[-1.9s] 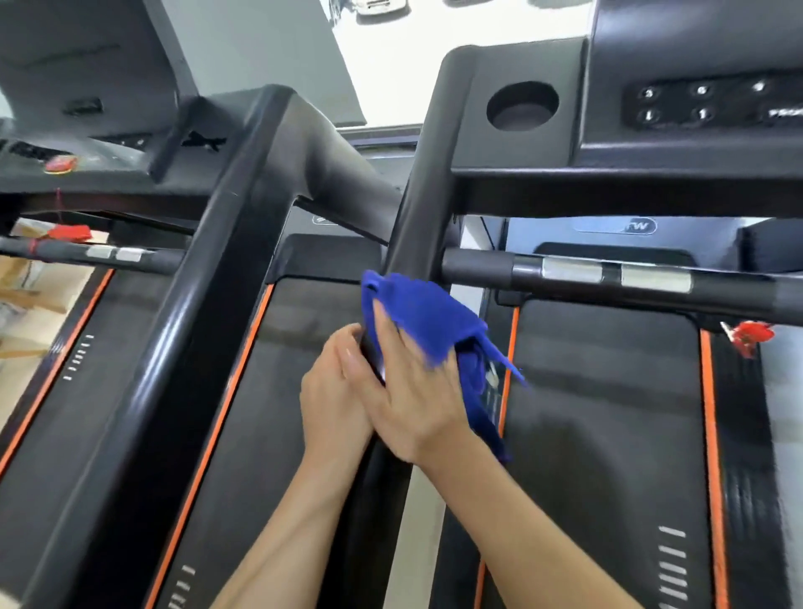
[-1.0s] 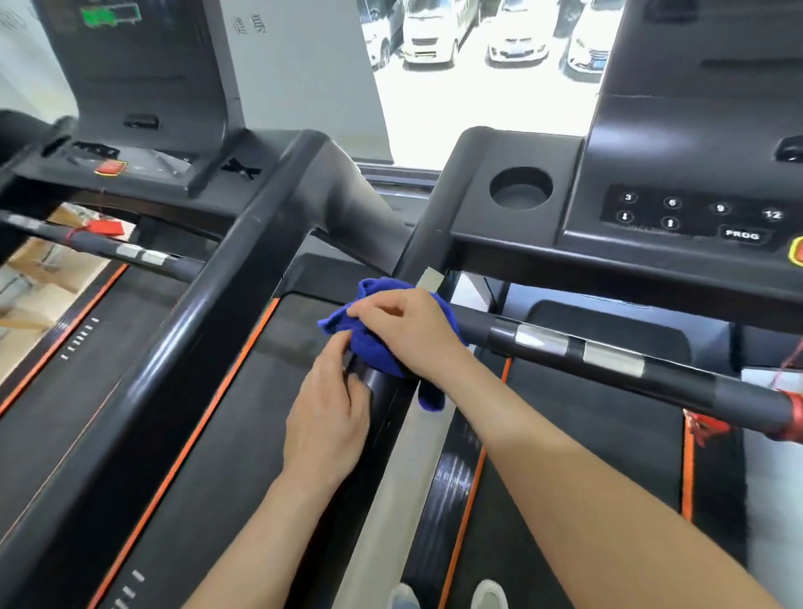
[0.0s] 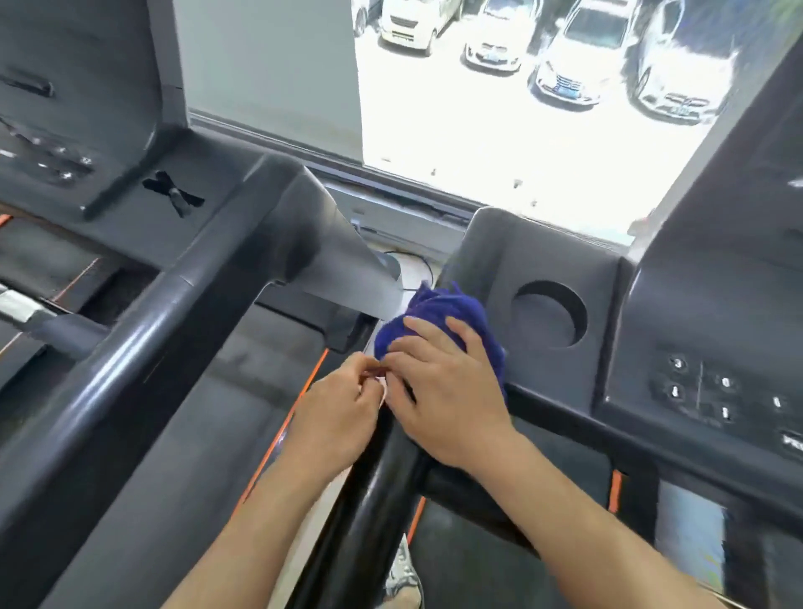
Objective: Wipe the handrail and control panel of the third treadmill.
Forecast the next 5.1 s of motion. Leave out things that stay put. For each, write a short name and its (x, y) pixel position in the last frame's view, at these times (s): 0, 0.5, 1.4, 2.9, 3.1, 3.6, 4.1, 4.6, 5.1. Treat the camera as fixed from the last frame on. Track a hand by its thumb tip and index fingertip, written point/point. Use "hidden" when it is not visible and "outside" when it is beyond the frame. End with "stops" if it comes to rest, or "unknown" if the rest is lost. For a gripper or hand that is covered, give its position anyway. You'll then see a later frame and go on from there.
blue cleaning cloth: (442, 329) (493, 270) (470, 386) (457, 388) (456, 388) (505, 334) (473, 246) (551, 275) (563, 316)
left hand: (368, 374)/(384, 368) (434, 344)/(421, 330) (444, 379)/(456, 344) (457, 388)/(431, 339) (432, 347)/(452, 370) (498, 273)/(489, 236) (448, 241)/(441, 239) (529, 282)/(540, 265) (578, 337)/(568, 307)
right hand: (398, 372)/(397, 382) (465, 225)/(470, 221) (432, 452)/(412, 454) (423, 393)/(413, 419) (418, 422)/(456, 379) (517, 364)/(524, 316) (479, 262)/(483, 233) (590, 299)/(588, 306) (606, 387)/(607, 336)

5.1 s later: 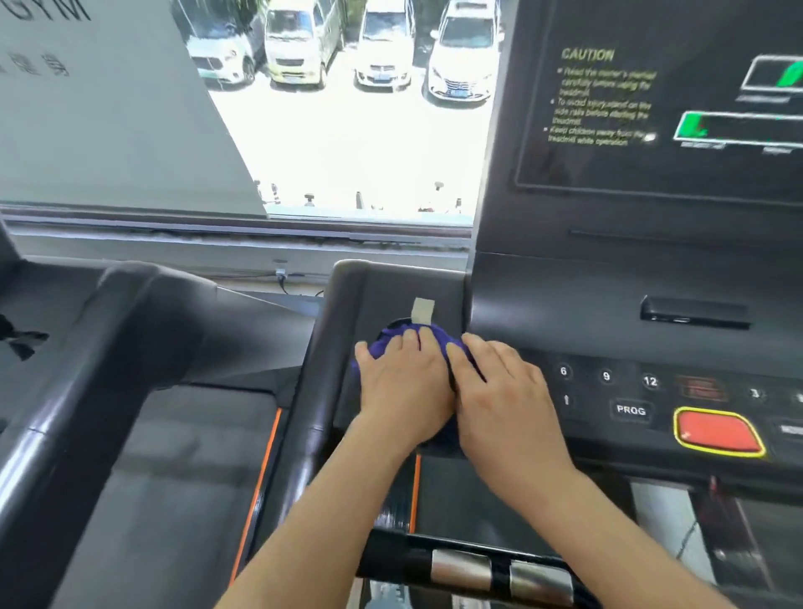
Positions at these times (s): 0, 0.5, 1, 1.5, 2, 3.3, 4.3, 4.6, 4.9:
blue cleaning cloth: (420, 352) (386, 371) (409, 377) (441, 301) (409, 397) (464, 451) (451, 596) (468, 555) (488, 568)
left hand: (438, 367)/(429, 338) (364, 397)/(353, 358) (375, 373)/(419, 336) (459, 265)/(465, 268) (409, 431)/(406, 382) (473, 472)/(429, 473) outside/(406, 560) (322, 601)/(345, 578) (432, 560)/(428, 560)
right hand: (467, 410)/(458, 360) (427, 416)/(423, 375) (452, 374)/(438, 359) (429, 378)/(437, 361) (443, 446)/(426, 461) (496, 455)/(496, 489) (482, 575)/(488, 564) (357, 579)/(359, 516) outside/(500, 563)

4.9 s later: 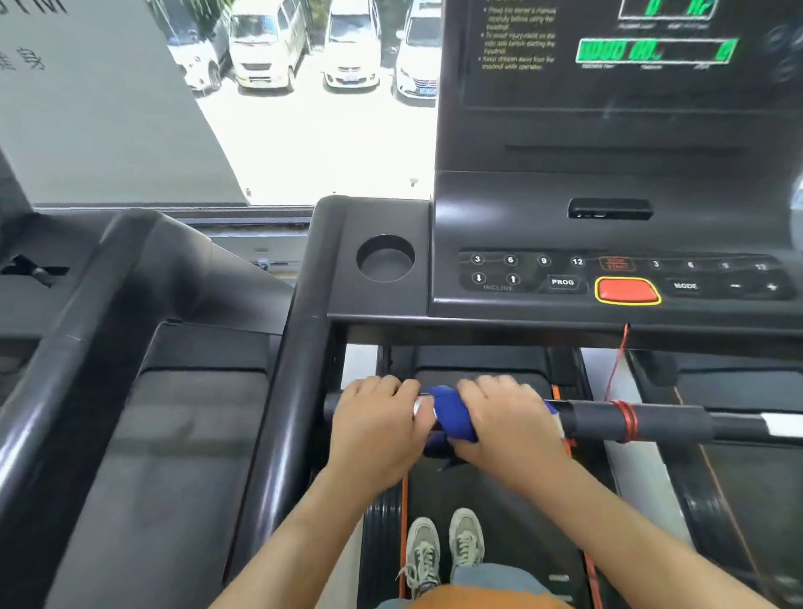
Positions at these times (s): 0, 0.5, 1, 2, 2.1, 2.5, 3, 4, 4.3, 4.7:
blue cleaning cloth: (458, 412) (471, 414) (484, 433) (735, 461) (738, 447) (703, 450) (785, 434) outside outside outside
left hand: (412, 399)/(410, 409) (416, 427)/(421, 405) (470, 375)/(472, 381) (634, 380)/(607, 398) (641, 383)/(603, 412) (604, 414)/(592, 425) (681, 392)/(644, 403) outside/(774, 414) outside outside
right hand: (452, 442)/(468, 409) (485, 438)/(485, 400) (496, 434)/(484, 396) (658, 412)/(670, 423) (740, 405)/(742, 418) (668, 403)/(685, 428) (712, 407)/(708, 430) outside outside outside

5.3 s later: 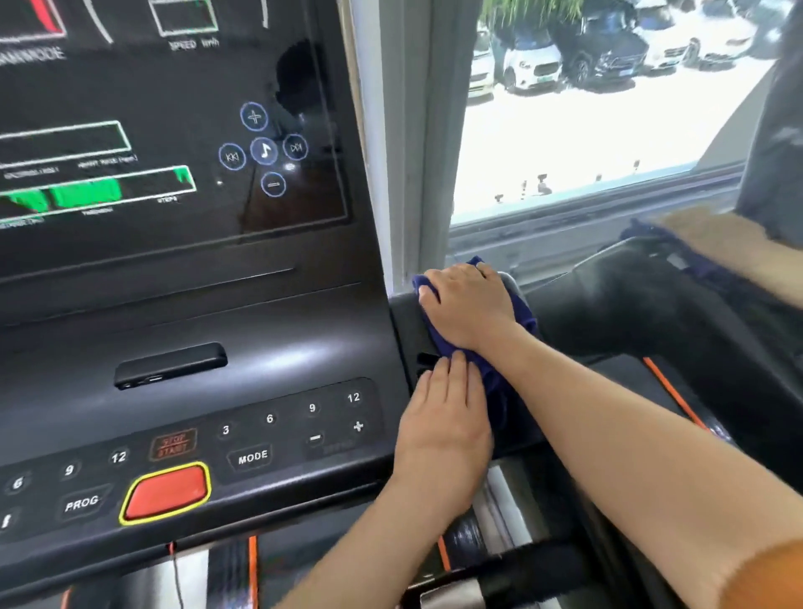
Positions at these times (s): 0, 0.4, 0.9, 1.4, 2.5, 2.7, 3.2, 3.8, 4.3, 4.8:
blue cleaning cloth: (483, 339) (516, 355) (504, 355) (499, 344) (607, 569) (618, 589) (571, 592) (551, 584) (553, 570) (581, 576)
left hand: (471, 426)/(462, 398) (486, 428)/(491, 416) (488, 357)/(486, 354) (499, 357)/(476, 327) (551, 542)/(522, 546) (546, 550)/(521, 542) (488, 564)/(505, 530) outside/(614, 552) (581, 574)/(559, 571) (520, 522)/(556, 530)
right hand: (426, 287)/(432, 286) (495, 348)/(509, 306) (483, 320)/(504, 279) (480, 268)/(492, 267) (597, 533)/(635, 469) (584, 502)/(638, 459) (513, 597)/(513, 554) (595, 582)/(583, 537) (576, 566)/(546, 535) outside/(637, 589)

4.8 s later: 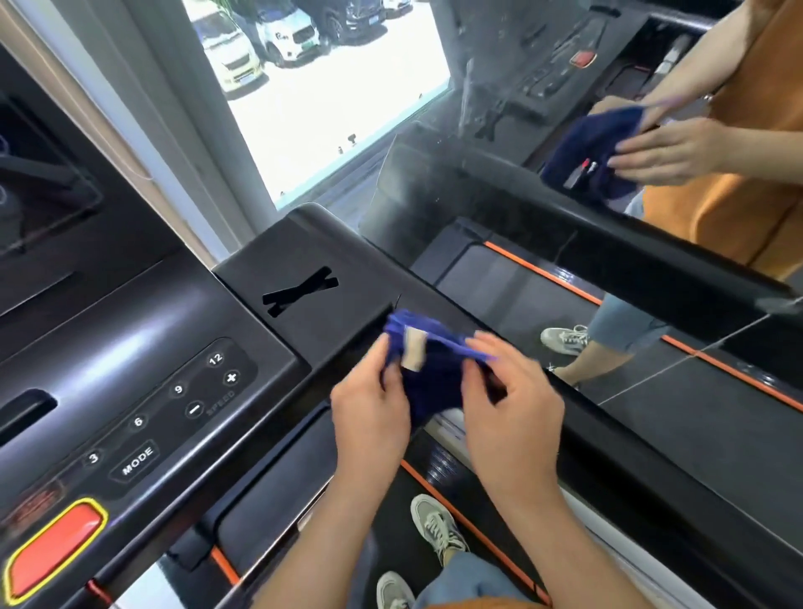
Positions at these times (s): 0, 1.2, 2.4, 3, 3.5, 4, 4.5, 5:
blue cleaning cloth: (433, 364) (456, 339) (496, 411) (526, 390) (483, 398) (488, 394) (489, 393) (462, 371)
left hand: (386, 362)/(409, 349) (439, 363)/(441, 357) (499, 466)/(507, 405) (514, 424)/(494, 369) (433, 405)/(405, 386) (415, 394)/(411, 364) (403, 397)/(399, 378) (409, 379)/(398, 407)
right hand: (473, 361)/(462, 345) (448, 318)/(473, 315) (463, 411)/(513, 327) (516, 422)/(526, 374) (485, 403)/(500, 316) (473, 407)/(486, 337) (491, 398)/(502, 335) (461, 354)/(490, 326)

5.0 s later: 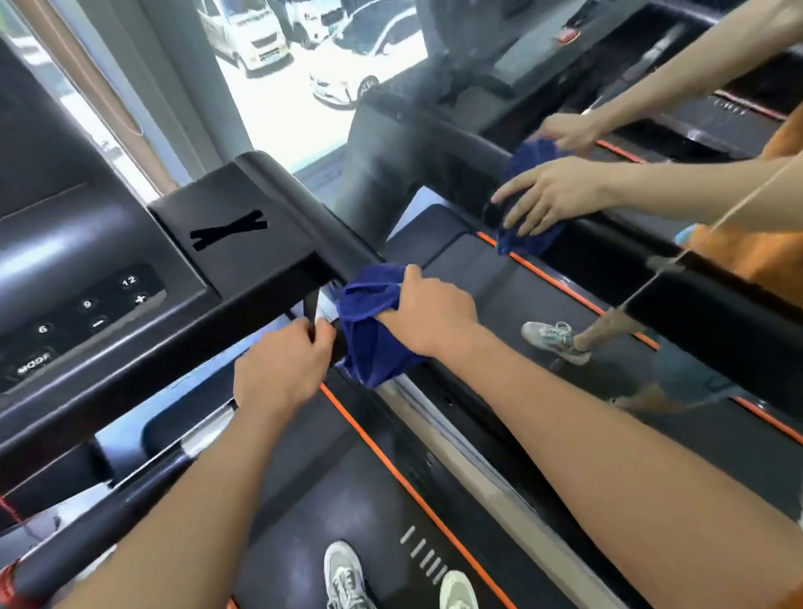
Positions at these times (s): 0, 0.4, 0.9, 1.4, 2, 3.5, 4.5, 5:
blue cleaning cloth: (376, 320) (547, 461) (546, 433) (565, 442) (652, 518) outside (612, 518) (585, 484)
left hand: (319, 321)/(309, 349) (524, 427)/(528, 395) (610, 466)/(588, 425) (607, 502)/(581, 428) (760, 588)/(699, 571) (784, 603)/(727, 589) (602, 563)/(598, 502) (630, 522)/(592, 444)
right hand: (374, 302)/(412, 281) (527, 421)/(518, 397) (571, 421)/(552, 430) (556, 422)/(535, 434) (698, 530)/(671, 551) outside (609, 596)/(611, 504) (608, 553)/(627, 462)

